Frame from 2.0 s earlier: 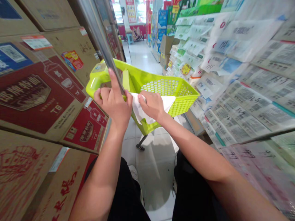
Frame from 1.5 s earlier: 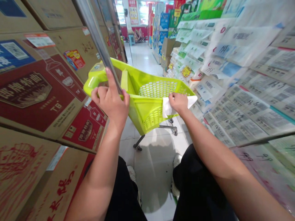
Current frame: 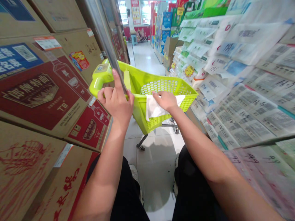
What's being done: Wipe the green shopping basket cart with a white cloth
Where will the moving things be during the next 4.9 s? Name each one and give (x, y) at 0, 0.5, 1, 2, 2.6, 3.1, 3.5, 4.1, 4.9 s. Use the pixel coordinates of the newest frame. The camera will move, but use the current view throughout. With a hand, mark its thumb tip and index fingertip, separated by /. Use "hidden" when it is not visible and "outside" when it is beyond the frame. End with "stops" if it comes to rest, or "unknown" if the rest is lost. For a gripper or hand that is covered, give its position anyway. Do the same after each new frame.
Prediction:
green shopping basket cart: (147, 95) (147, 95) (146, 96) (146, 97) (146, 97) (146, 98) (147, 97) (150, 95) (153, 96)
white cloth: (161, 105) (165, 105) (178, 107) (168, 107) (165, 108) (167, 108) (161, 109) (158, 108) (172, 108)
left hand: (128, 93)/(115, 74) (128, 92)/(113, 74) (122, 92)/(105, 72) (122, 92)/(107, 72) (125, 95)/(110, 75) (125, 94)/(111, 76) (125, 95)/(109, 75) (130, 94)/(114, 76) (131, 92)/(116, 74)
right hand: (153, 92)/(157, 99) (156, 94)/(158, 99) (172, 95)/(175, 102) (160, 104)/(162, 101) (151, 102)/(156, 103) (153, 104)/(159, 106) (147, 103)/(152, 106) (144, 102)/(149, 104) (158, 102)/(162, 104)

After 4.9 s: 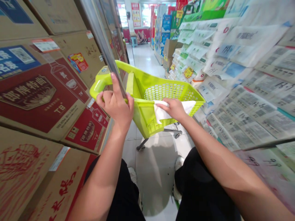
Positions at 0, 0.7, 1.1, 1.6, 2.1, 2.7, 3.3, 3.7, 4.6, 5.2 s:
green shopping basket cart: (151, 98) (153, 98) (154, 97) (151, 97) (147, 98) (143, 98) (141, 98) (143, 98) (142, 99) (139, 99)
white cloth: (171, 110) (170, 113) (163, 112) (163, 112) (171, 111) (157, 111) (183, 111) (160, 109) (163, 109) (181, 109)
left hand: (128, 95)/(113, 77) (128, 95)/(112, 76) (131, 96)/(116, 77) (129, 95)/(112, 77) (124, 95)/(106, 75) (121, 96)/(102, 74) (120, 95)/(104, 75) (122, 96)/(105, 75) (123, 97)/(107, 77) (117, 96)/(100, 76)
right hand: (157, 104)/(161, 106) (159, 109)/(150, 101) (150, 106)/(140, 100) (151, 106)/(141, 101) (162, 101)/(167, 105) (149, 100)/(150, 106) (185, 98)/(186, 103) (156, 99)/(157, 104) (157, 99)/(160, 106) (183, 96)/(184, 101)

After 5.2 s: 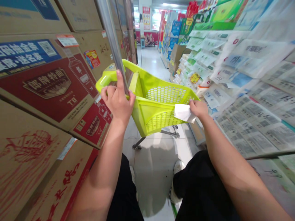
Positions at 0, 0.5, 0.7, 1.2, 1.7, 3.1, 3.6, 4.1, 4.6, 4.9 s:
white cloth: (186, 113) (159, 110) (163, 111) (181, 112) (167, 113) (144, 120) (163, 117) (170, 122) (167, 122) (169, 117)
left hand: (130, 94)/(118, 74) (135, 95)/(124, 76) (135, 94)/(125, 76) (133, 94)/(121, 75) (130, 93)/(117, 74) (133, 100)/(133, 97) (142, 109)/(143, 106) (147, 113)/(141, 111) (147, 115)/(138, 102) (142, 112)/(137, 99)
right hand: (189, 100)/(189, 105) (155, 100)/(156, 106) (159, 100)/(162, 107) (180, 103)/(182, 108) (163, 106)/(168, 108) (156, 124)/(157, 123) (184, 104)/(179, 98) (157, 128)/(160, 125) (153, 126)/(157, 123) (157, 122)/(160, 121)

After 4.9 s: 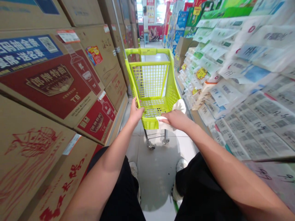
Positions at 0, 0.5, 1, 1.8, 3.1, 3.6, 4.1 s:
green shopping basket cart: (154, 91) (162, 91) (165, 92) (164, 93) (165, 93) (159, 93) (162, 94)
white cloth: (172, 115) (174, 122) (176, 122) (170, 123) (164, 128) (157, 128) (157, 129)
left hand: (144, 110)/(139, 97) (149, 111)/(147, 98) (150, 111)/(148, 97) (143, 110)/(144, 96) (145, 110)/(146, 97) (136, 107)/(139, 94) (136, 109)/(141, 94)
right hand: (160, 120)/(163, 119) (151, 124)/(155, 122) (158, 124)/(160, 123) (157, 125)/(160, 124) (142, 124)/(147, 122) (148, 128)/(153, 126) (147, 127)/(151, 125)

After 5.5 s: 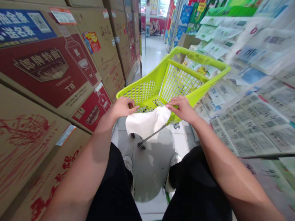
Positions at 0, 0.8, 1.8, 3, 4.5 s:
green shopping basket cart: (166, 89) (167, 94) (175, 96) (174, 93) (174, 93)
white cloth: (147, 122) (150, 108) (168, 109) (200, 99) (195, 101)
left hand: (139, 107)/(134, 110) (141, 105)/(139, 103) (143, 106)/(143, 101) (148, 110)/(141, 108) (149, 110)/(142, 109)
right hand: (166, 105)/(165, 108) (159, 105)/(160, 97) (147, 104)/(154, 106) (182, 95)/(182, 99) (180, 97)/(181, 100)

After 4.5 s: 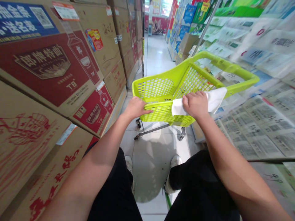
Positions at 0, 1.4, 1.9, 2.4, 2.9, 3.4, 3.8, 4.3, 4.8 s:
white cloth: (199, 103) (197, 102) (189, 104) (172, 109) (179, 106) (168, 111) (176, 109) (201, 101) (184, 107)
left hand: (152, 111)/(144, 109) (155, 111)/(147, 111) (151, 113)/(148, 110) (151, 115)/(147, 111) (153, 115)/(148, 111) (151, 113)/(148, 112) (154, 115)/(149, 113) (148, 114)/(141, 111) (156, 111)/(147, 109)
right hand: (184, 98)/(185, 101) (191, 94)/(191, 95) (169, 102)/(175, 106) (158, 106)/(166, 108) (168, 101)/(174, 103) (157, 106)/(164, 108) (162, 106)/(167, 107) (188, 93)/(190, 98) (175, 100)/(178, 104)

